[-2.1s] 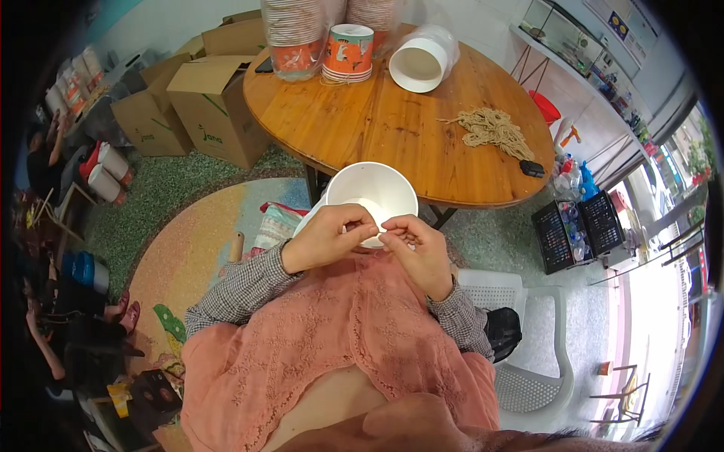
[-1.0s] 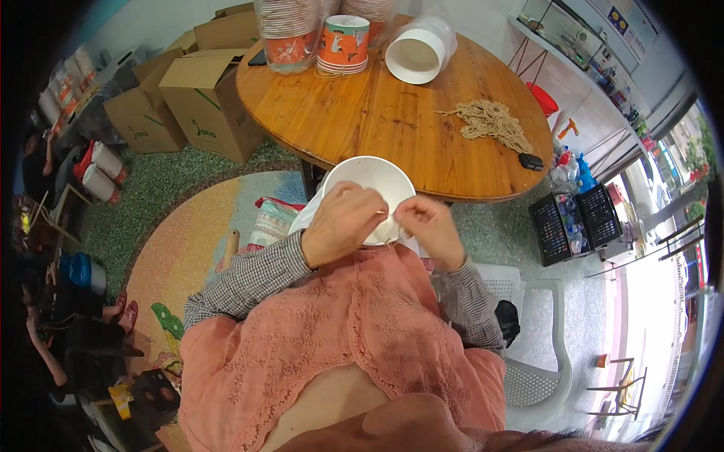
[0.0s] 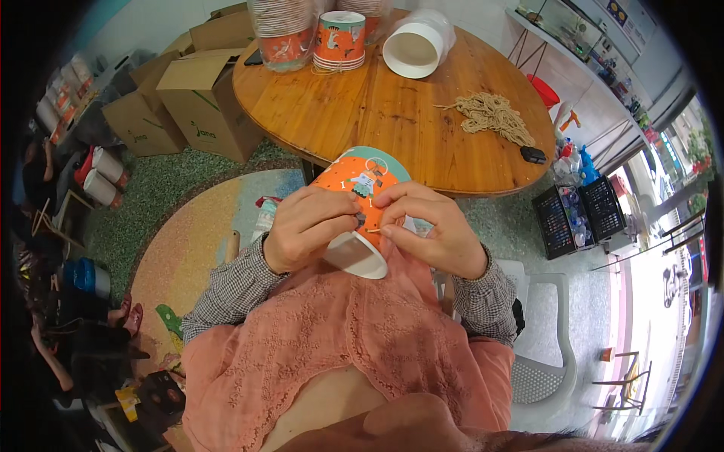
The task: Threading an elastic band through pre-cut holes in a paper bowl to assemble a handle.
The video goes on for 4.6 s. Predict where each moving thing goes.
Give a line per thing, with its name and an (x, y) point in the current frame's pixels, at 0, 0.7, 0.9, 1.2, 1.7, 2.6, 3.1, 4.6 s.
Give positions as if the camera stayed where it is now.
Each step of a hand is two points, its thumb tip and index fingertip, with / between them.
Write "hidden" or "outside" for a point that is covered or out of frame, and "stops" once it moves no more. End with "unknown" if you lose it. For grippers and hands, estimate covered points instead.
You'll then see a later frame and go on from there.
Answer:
orange printed paper bowl: (360, 206) (363, 215) (356, 231) (363, 222) (359, 208) (365, 206) (373, 211) (375, 203)
tan elastic string: (374, 231) (377, 215) (388, 198) (399, 187) (394, 181) (412, 186) (391, 196) (402, 207)
left hand: (345, 225)/(351, 218) (357, 213)/(365, 202) (371, 197)/(380, 186) (385, 182)/(387, 172) (393, 187)/(386, 183) (408, 167)/(405, 171) (425, 168)/(426, 175) (408, 181)/(407, 184)
right hand: (392, 233)/(392, 226) (392, 221)/(390, 214) (400, 206)/(395, 200) (402, 189)/(404, 182) (398, 180)/(397, 182) (422, 181)/(420, 181) (394, 200)/(388, 179) (424, 184)/(422, 177)

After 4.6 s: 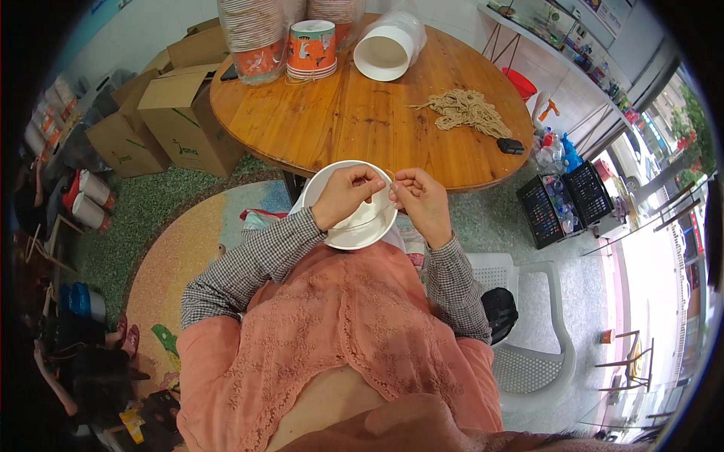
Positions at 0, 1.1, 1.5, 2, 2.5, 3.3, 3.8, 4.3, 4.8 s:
orange printed paper bowl: (352, 207) (349, 211) (349, 210) (347, 214) (346, 214) (366, 228) (323, 211) (339, 209) (334, 204)
tan elastic string: (379, 208) (388, 183) (388, 183) (385, 182) (378, 178) (387, 184) (356, 154) (390, 195) (380, 191)
left hand: (383, 182)/(382, 185) (387, 171)/(388, 177) (384, 178)/(385, 182) (385, 174)/(383, 176) (381, 169)/(379, 163) (385, 187)/(385, 187) (352, 144)/(355, 149) (383, 196)/(379, 200) (373, 201)/(367, 206)
right hand: (399, 184)/(397, 177) (394, 191)/(396, 184) (395, 185)/(398, 183) (389, 186)/(389, 176) (378, 178)/(379, 173) (399, 170)/(398, 167) (367, 154)/(368, 151) (403, 189)/(404, 183) (394, 181)/(394, 176)

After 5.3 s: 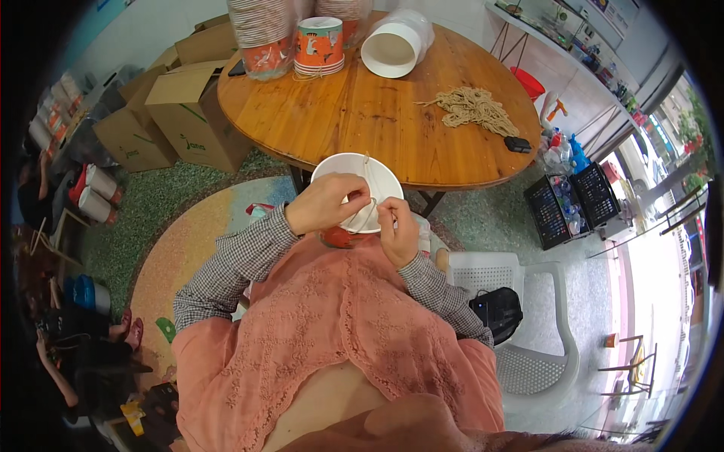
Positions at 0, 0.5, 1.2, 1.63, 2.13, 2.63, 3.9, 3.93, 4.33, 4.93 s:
orange printed paper bowl: (356, 198) (349, 200) (362, 199) (362, 199) (363, 199) (366, 201) (373, 198) (373, 198) (383, 206) (407, 203)
tan elastic string: (372, 201) (371, 199) (372, 193) (370, 195) (369, 198) (367, 202) (373, 205) (373, 205) (376, 204) (417, 207)
left hand: (367, 202)/(362, 198) (359, 200)/(355, 206) (367, 194)/(369, 201) (365, 191)/(365, 195) (365, 196)/(363, 192) (364, 195)/(367, 201) (362, 223)/(364, 220) (360, 223)/(362, 220) (372, 206)/(372, 205) (371, 239)/(372, 232)
right hand: (384, 210)/(385, 207) (399, 200)/(402, 199) (380, 192)/(373, 184) (375, 199)/(377, 195) (376, 199)/(377, 195) (373, 199)/(373, 196) (385, 196)/(385, 191) (384, 196)/(385, 192) (381, 200)/(381, 192) (469, 162)/(474, 157)

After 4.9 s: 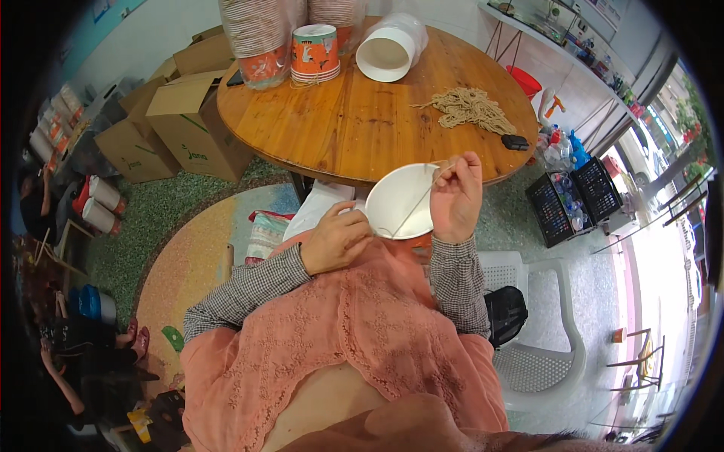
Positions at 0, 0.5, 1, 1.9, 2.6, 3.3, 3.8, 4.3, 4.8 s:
orange printed paper bowl: (404, 205) (385, 193) (313, 129) (336, 19) (312, 45) stops
orange printed paper bowl: (384, 58) (384, 58) (384, 58) (384, 58) (384, 58) (384, 58) (382, 63) (352, 69) (346, 75)
tan elastic string: (414, 208) (402, 195) (320, 124) (322, 39) (307, 75) hidden hidden hidden hidden
left hand: (370, 241)/(371, 234) (376, 238)/(377, 226) (267, 113)/(267, 101) (333, 97)/(333, 92) (345, 108)/(344, 108) (358, 74)/(351, 61) (359, 69)/(353, 70) (316, 67)/(317, 54) (352, 94)/(358, 85)
right hand: (462, 161)/(467, 155) (449, 143)/(451, 134) (369, 146)/(364, 132) (359, 21)/(362, 14) (327, 31)/(325, 31) (412, 69)/(418, 68) (407, 72)/(413, 74) (463, 95)/(460, 97) (464, 102)/(467, 104)

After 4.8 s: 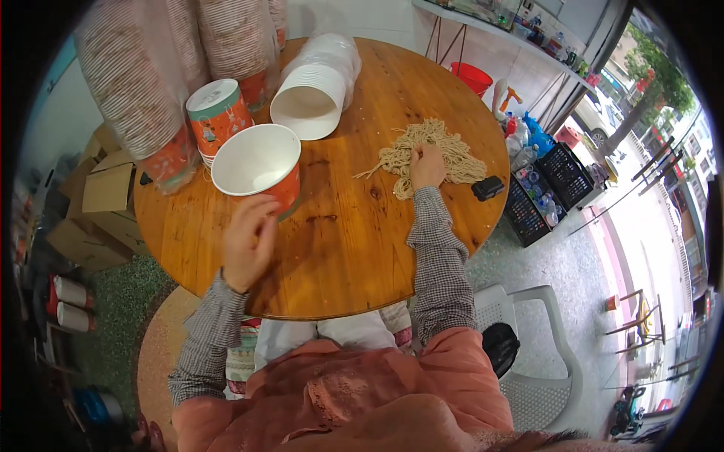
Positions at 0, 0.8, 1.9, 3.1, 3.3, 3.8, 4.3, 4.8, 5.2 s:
orange printed paper bowl: (259, 168) (259, 168) (259, 168) (259, 168) (259, 168) (259, 168) (254, 164) (264, 229) (266, 252)
tan elastic string: hidden (355, 188) (331, 210) (355, 199) (339, 208) (342, 204) (354, 187) (383, 240) (376, 255)
left hand: (269, 214)/(273, 200) (338, 210)/(345, 205) (324, 204)/(328, 215) (324, 207)/(325, 215) (324, 209)/(322, 211) (317, 208)/(315, 206) (296, 174)/(287, 156) (282, 268)/(274, 247) (290, 277)/(291, 262)
right hand: (417, 150)/(421, 151) (358, 186)/(358, 185) (336, 208)/(337, 209) (332, 211)/(336, 210) (332, 212)/(337, 211) (332, 207)/(335, 207) (351, 185)/(348, 188) (336, 242)/(331, 241) (327, 272)/(323, 269)

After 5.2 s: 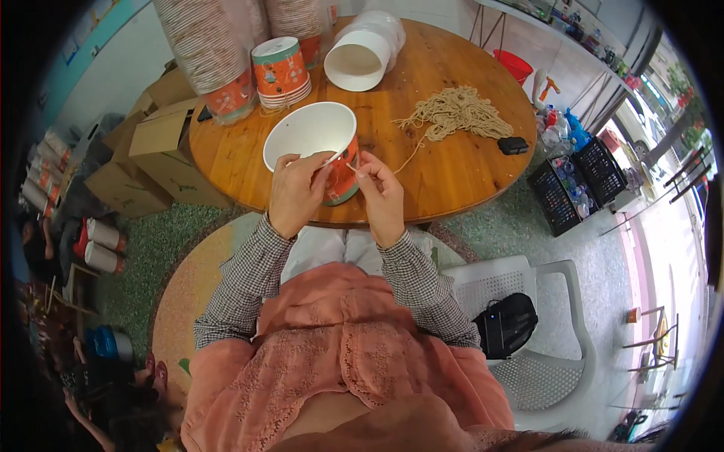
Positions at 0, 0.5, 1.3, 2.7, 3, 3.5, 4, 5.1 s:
orange printed paper bowl: (313, 147) (303, 159) (302, 162) (302, 168) (302, 168) (302, 164) stops
tan elastic string: (405, 163) (399, 171) (398, 174) (399, 210) stops
left hand: (330, 165)/(333, 155) (324, 186)/(326, 167) (328, 189)/(336, 171) (329, 229)/(327, 223) (331, 227)/(329, 224) (325, 189)/(327, 173) (324, 190)/(329, 174) (326, 190)/(331, 180)
right hand: (362, 172)/(359, 170) (349, 181)/(348, 179) (346, 190)/(347, 189) (346, 226)/(349, 222) (343, 225)/(345, 223) (345, 192)/(346, 189) (342, 190)/(341, 189) (339, 187)/(340, 188)

